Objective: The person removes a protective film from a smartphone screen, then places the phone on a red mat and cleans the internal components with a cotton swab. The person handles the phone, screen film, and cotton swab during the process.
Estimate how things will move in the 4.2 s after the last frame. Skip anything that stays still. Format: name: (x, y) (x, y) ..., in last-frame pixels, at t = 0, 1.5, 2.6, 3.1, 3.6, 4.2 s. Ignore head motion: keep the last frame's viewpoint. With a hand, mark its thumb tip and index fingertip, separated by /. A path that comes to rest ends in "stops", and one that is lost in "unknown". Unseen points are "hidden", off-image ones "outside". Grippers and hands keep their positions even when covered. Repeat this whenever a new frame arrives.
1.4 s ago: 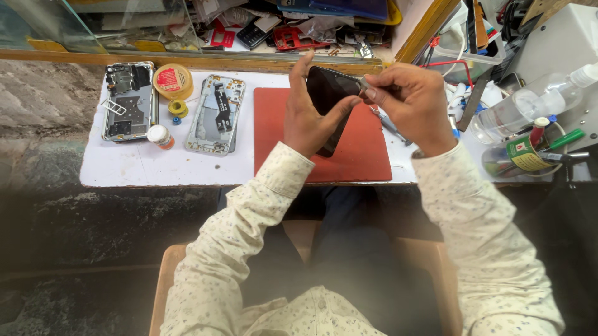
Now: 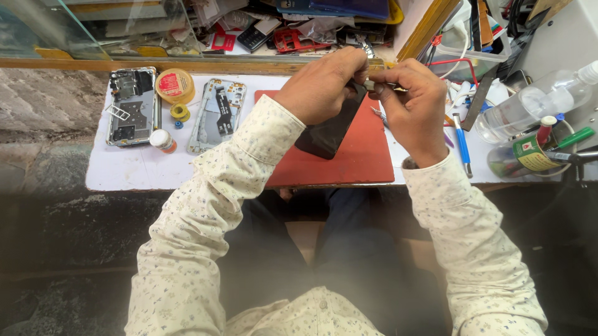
black smartphone with cracked screen and open back: (332, 121) (320, 110) (320, 114) (325, 112) stops
small metal pry blade: (370, 85) hidden (425, 140) stops
thin black plastic film sheet: hidden hidden hidden hidden (523, 50) (425, 103)
left hand: (352, 90)/(355, 75) (330, 81)/(327, 72) (320, 87)/(319, 79) (325, 91)/(325, 82) (324, 89)/(332, 81) (331, 88)/(337, 79)
right hand: (379, 85)/(374, 76) (418, 140)/(423, 139) (377, 283)/(371, 278) unknown

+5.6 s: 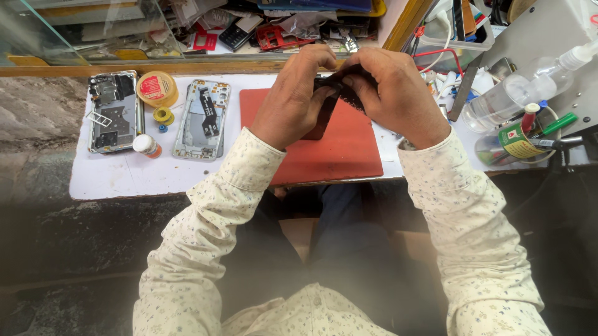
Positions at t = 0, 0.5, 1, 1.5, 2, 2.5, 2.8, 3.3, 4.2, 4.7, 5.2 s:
black smartphone with cracked screen and open back: (320, 114) (317, 112) (317, 115) (316, 115) (317, 116) (311, 113) (311, 109) (315, 114) (311, 109) (308, 108) (307, 106)
thin black plastic film sheet: (348, 89) (345, 79) (339, 80) (426, 63) (408, 43) (336, 65) (362, 85) (345, 79) (321, 62) (337, 59) (328, 60)
left hand: (329, 92)/(331, 62) (330, 88)/(315, 53) (327, 89)/(322, 78) (326, 87)/(322, 76) (326, 88)/(321, 58) (312, 80)/(311, 72) (305, 76)/(312, 74) (313, 78)/(314, 79) (288, 74)/(289, 75) (279, 81)/(280, 86) (271, 87)/(274, 88)
right hand: (350, 78)/(346, 68) (340, 80)/(345, 69) (336, 82)/(341, 72) (330, 78)/(335, 71) (321, 80)/(314, 71) (326, 79)/(321, 56) (351, 86)/(354, 69) (340, 82)/(348, 69) (325, 76)/(330, 50) (359, 71)/(370, 55) (348, 69)/(365, 55)

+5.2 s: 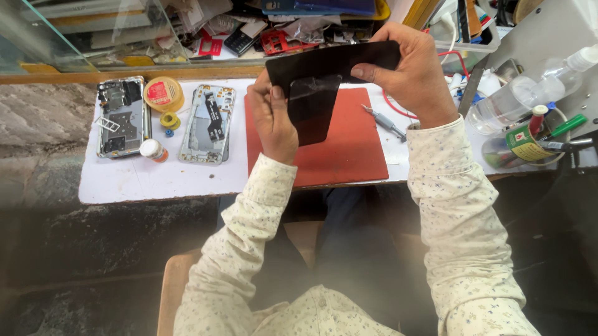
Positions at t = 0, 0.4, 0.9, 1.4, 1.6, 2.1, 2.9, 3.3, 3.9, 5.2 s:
thin black plastic film sheet: (332, 63) (336, 72) (338, 74) (330, 70) (326, 71) (312, 69) (331, 69) (329, 69) (322, 68) (327, 75)
left hand: (275, 91)/(278, 92) (280, 85)/(285, 81) (280, 85)/(284, 83) (273, 92)/(278, 88) (269, 96)/(275, 90) (259, 99)/(263, 101) (276, 74)/(277, 82) (274, 77)/(276, 84) (269, 94)/(274, 92) (271, 91)/(274, 95)
right hand: (352, 72)/(369, 58) (353, 83)/(372, 76) (357, 90)/(375, 72) (352, 82)/(371, 56) (347, 82)/(366, 53) (334, 79)/(349, 49) (348, 89)/(367, 74) (347, 89)/(365, 72) (342, 80)/(356, 55) (340, 98)/(355, 81)

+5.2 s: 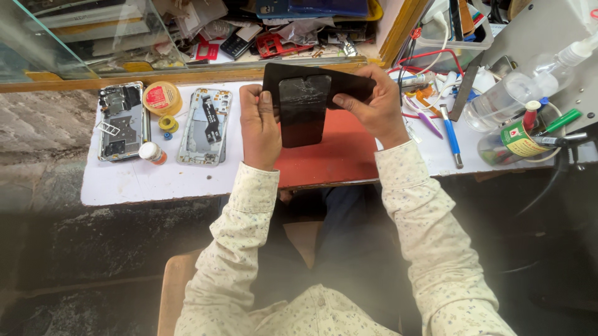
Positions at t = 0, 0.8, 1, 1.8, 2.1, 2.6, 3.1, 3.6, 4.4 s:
thin black plastic film sheet: (321, 76) (336, 90) (338, 92) (336, 100) (337, 97) (337, 97) (336, 105) (337, 111) (336, 102)
left hand: (267, 92)/(270, 96) (266, 114)/(272, 113) (267, 112)/(271, 112) (268, 112)/(272, 112) (268, 116)/(273, 117) (268, 122)/(272, 121) (268, 118)/(272, 119) (273, 109)/(271, 113) (267, 119)/(269, 124)
right hand: (335, 98)/(350, 81) (334, 98)/(341, 82) (337, 100)/(347, 85) (338, 108)/(349, 96) (336, 104)/(342, 89) (334, 105)/(339, 89) (335, 112)/(345, 102) (334, 120)/(346, 109) (334, 112)/(340, 100)

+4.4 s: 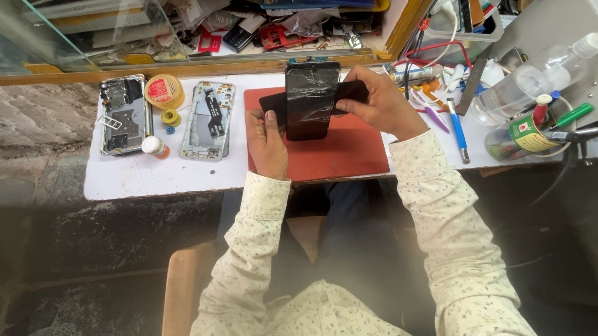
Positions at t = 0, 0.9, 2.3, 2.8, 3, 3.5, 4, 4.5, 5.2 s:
black smartphone with cracked screen and open back: (310, 101) (309, 101) (308, 98) (303, 100) (298, 100) (292, 102) (290, 104) (292, 106) (285, 107)
thin black plastic film sheet: (340, 95) (339, 105) (339, 118) (326, 118) (323, 117) (318, 119) (312, 119) (311, 117) (300, 112)
left hand: (270, 113)/(272, 118) (273, 107)/(262, 110) (325, 85)/(310, 57) (314, 80)/(296, 55) (311, 80)/(293, 54) (300, 78)/(284, 55) (288, 74)/(274, 54) (305, 73)/(281, 55) (279, 68)/(260, 52)
right hand: (338, 106)/(344, 93) (337, 113)/(345, 103) (330, 130)/(342, 120) (331, 117)/(338, 113) (330, 119)/(335, 117) (327, 127)/(331, 125) (325, 137)/(330, 134) (319, 135)/(328, 136) (310, 137)/(323, 143)

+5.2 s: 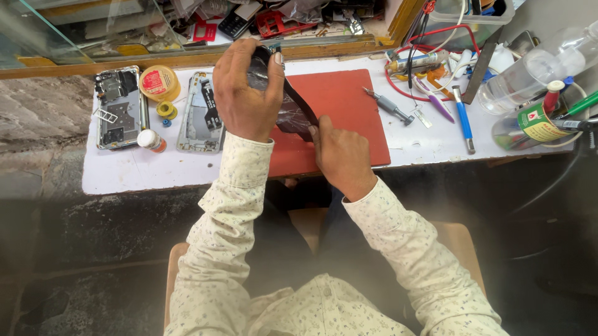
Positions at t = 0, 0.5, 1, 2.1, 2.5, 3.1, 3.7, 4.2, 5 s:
black smartphone with cracked screen and open back: (283, 98) (285, 97) (277, 93) (268, 108) (236, 108) (186, 132) (203, 128) (175, 135) (169, 141)
thin black plastic film sheet: (299, 103) (301, 103) (288, 127) (518, 28) stops
small grey screwdriver: (388, 105) (388, 105) (388, 105) (384, 93) (419, 97) stops
red rectangular mat: (314, 125) (314, 125) (314, 125) (314, 125) (313, 124) (460, 161) (448, 282) (440, 224) (421, 82)
left hand: (276, 57)/(257, 41) (287, 57)/(269, 42) (264, 54)/(254, 48) (255, 76)/(234, 61) (198, 85)/(178, 69) (121, 123)/(123, 98) (136, 114)/(145, 94) (105, 128)/(115, 106) (103, 131)/(110, 110)
right hand: (310, 128)/(324, 134) (297, 131)/(313, 136) (319, 154)/(329, 155) (377, 107)/(373, 96) (360, 123)/(387, 107) (458, 189)/(465, 132) (444, 318)/(423, 278) unknown

